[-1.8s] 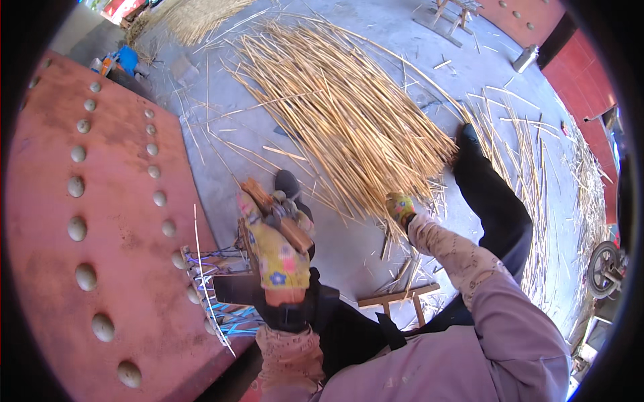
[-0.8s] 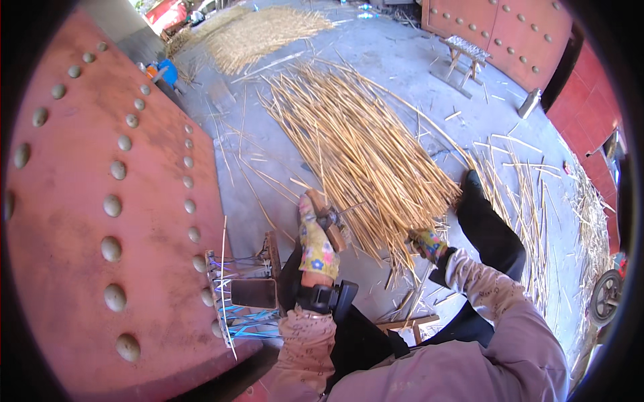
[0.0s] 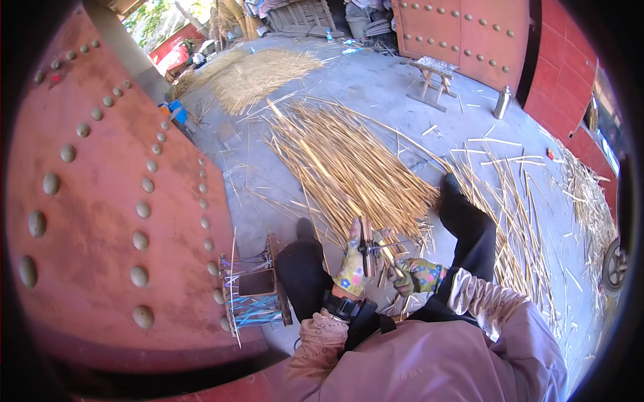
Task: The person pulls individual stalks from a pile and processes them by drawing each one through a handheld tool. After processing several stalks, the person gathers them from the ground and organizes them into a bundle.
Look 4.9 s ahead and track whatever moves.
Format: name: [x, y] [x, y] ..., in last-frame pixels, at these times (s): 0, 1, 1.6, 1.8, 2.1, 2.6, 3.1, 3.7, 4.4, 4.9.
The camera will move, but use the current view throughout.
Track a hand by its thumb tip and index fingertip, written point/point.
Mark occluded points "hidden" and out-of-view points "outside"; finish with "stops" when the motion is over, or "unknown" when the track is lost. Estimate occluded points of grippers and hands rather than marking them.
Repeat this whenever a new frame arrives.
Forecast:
wooden hand-held splitting tool: [366, 247] [398, 290] [401, 281] [405, 298] [408, 292] [365, 219] [297, 189] [342, 204] [320, 212] [299, 203]
long dry stalk: [337, 186] [436, 203] [422, 172] [445, 170] [445, 160] [348, 165] [305, 198] [332, 199] [352, 239] hidden
left hand: [353, 226]/[371, 221] [394, 260]/[404, 274] [398, 260]/[406, 278] [408, 271]/[412, 282] [415, 270]/[420, 277] [354, 198]/[370, 214] [287, 185]/[307, 183] [314, 195]/[329, 201] [302, 206]/[323, 204] [277, 195]/[297, 196]
right hand: [399, 257]/[397, 268] [454, 134]/[442, 143] [430, 177]/[419, 186] [437, 163]/[436, 156] [447, 158]/[442, 171] [416, 199]/[406, 205] [437, 293]/[425, 302] [418, 274]/[405, 276] [408, 285]/[402, 288] [523, 222]/[529, 210]

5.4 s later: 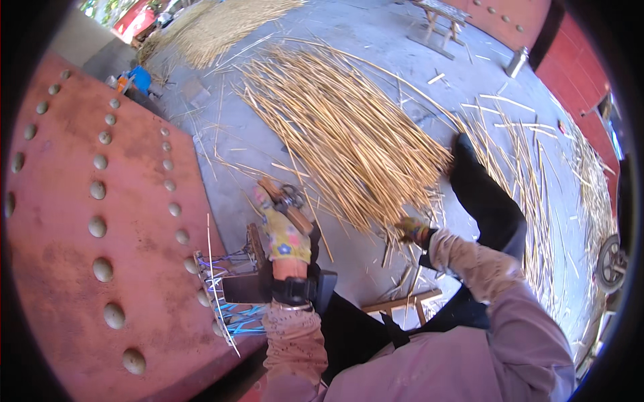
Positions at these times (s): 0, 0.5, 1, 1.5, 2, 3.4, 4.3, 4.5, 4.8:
wooden hand-held splitting tool: [288, 202] [317, 201] [408, 238] [407, 258] [403, 265] [418, 249] [383, 266] [424, 292] [418, 331]
long dry stalk: hidden [323, 196] [337, 175] [410, 159] [375, 160] [483, 132] [556, 147] [572, 152] [505, 184]
long dry stalk: hidden hidden hidden [517, 267] [517, 267] [547, 175] hidden hidden hidden
left hand: [257, 190]/[286, 192] [285, 184]/[309, 196] [408, 203]/[417, 208] [414, 228]/[410, 207] [401, 242]/[403, 234] [418, 256]/[415, 251] [413, 268]/[388, 250] [413, 263]/[436, 269] [417, 307]/[432, 302]
right hand: [394, 232]/[392, 220] [373, 242]/[367, 243] [392, 290]/[382, 281] [420, 294]/[413, 278] [483, 290]/[491, 286] [535, 173]/[548, 162] [550, 170]/[546, 168] [588, 104]/[572, 98] [525, 55]/[507, 55]

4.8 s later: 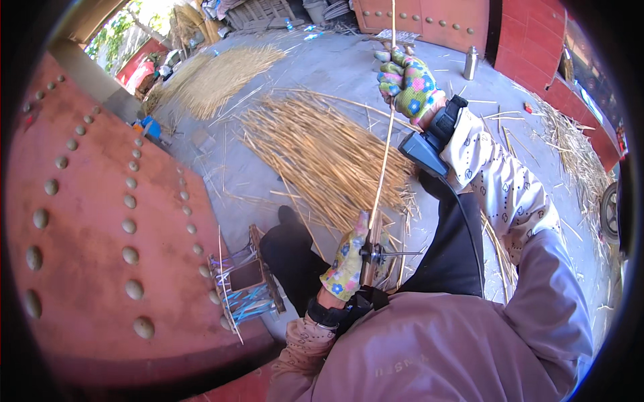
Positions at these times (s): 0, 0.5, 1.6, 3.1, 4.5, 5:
wooden hand-held splitting tool: [371, 252] [373, 249] [278, 171] [229, 202] [275, 198] [346, 227]
long dry stalk: [390, 126] [379, 117] [281, 177] [486, 144] hidden hidden
long dry stalk: hidden hidden hidden hidden [311, 202] [341, 166]
left hand: [358, 222]/[380, 230] [360, 211]/[385, 227] [249, 177]/[273, 174] [203, 196]/[217, 190] [254, 192]/[275, 196] [330, 203]/[347, 216]
right hand: [393, 50]/[376, 57] [379, 95]/[368, 104] [439, 247]/[414, 248] [525, 203]/[523, 201] [349, 241]/[345, 242] [402, 224]/[374, 226]

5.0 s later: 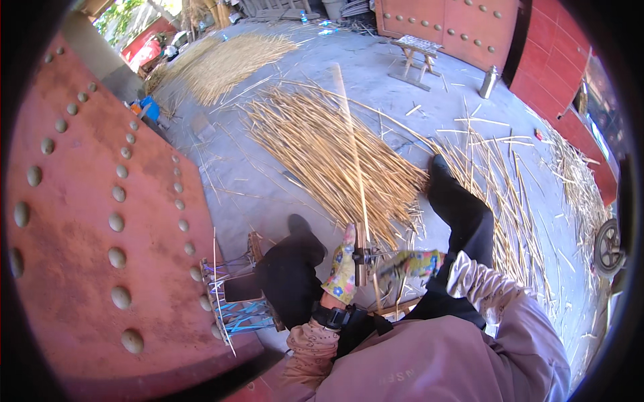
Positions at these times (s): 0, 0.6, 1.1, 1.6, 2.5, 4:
wooden hand-held splitting tool: [360, 254] [390, 290] [403, 269] [314, 199] [258, 198] [278, 218]
long dry stalk: [360, 186] [470, 162] [418, 215] [296, 185] hidden hidden
left hand: [346, 227]/[362, 241] [382, 281]/[386, 266] [403, 250]/[406, 257] [292, 199]/[313, 200] [233, 193]/[254, 189] [258, 211]/[283, 205]
right hand: [417, 254]/[388, 252] [494, 122]/[474, 121] [426, 182]/[406, 195] [386, 272]/[374, 269] [527, 225]/[527, 213] [375, 214]/[377, 211]

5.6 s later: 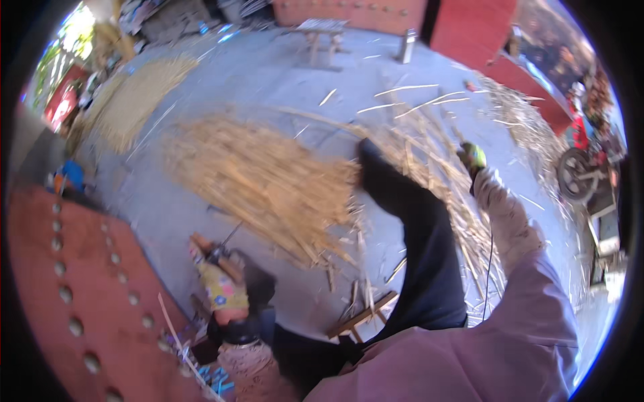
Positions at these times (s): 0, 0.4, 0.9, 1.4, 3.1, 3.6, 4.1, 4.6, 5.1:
wooden hand-held splitting tool: [218, 257] [200, 284] [201, 294] [228, 264] hidden hidden hidden hidden [364, 275]
long dry stalk: hidden hidden hidden [289, 214] [427, 137] [447, 30] [486, 71] [483, 78] [451, 138]
left hand: [189, 257]/[213, 254] [173, 282]/[197, 275] [177, 286]/[200, 278] [203, 254]/[231, 255] [397, 238]/[370, 217] [425, 266]/[397, 230] [436, 261]/[418, 234] [426, 255]/[414, 238] [345, 261]/[372, 264]
right hand: [458, 155]/[460, 145] [294, 237]/[293, 235] [306, 252]/[310, 249] [316, 253]/[312, 252] [442, 154]/[437, 143] [402, 162]/[395, 157] [456, 114]/[447, 110] [454, 124]/[449, 122] [468, 106]/[463, 108]

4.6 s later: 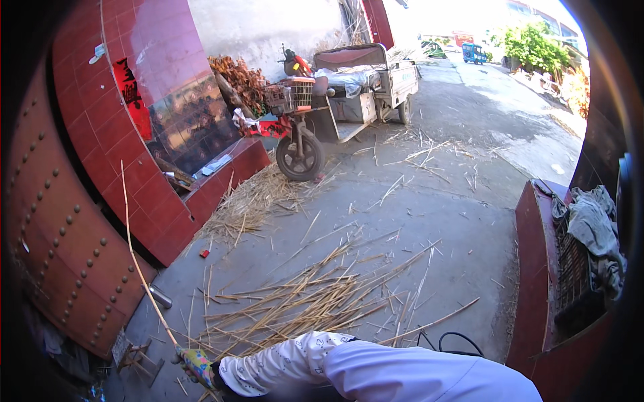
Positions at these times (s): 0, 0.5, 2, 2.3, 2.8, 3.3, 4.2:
long dry stalk: [161, 317] [201, 368] outside outside hidden hidden outside
right hand: [193, 359]/[190, 363] [180, 345]/[180, 351] outside outside outside outside outside

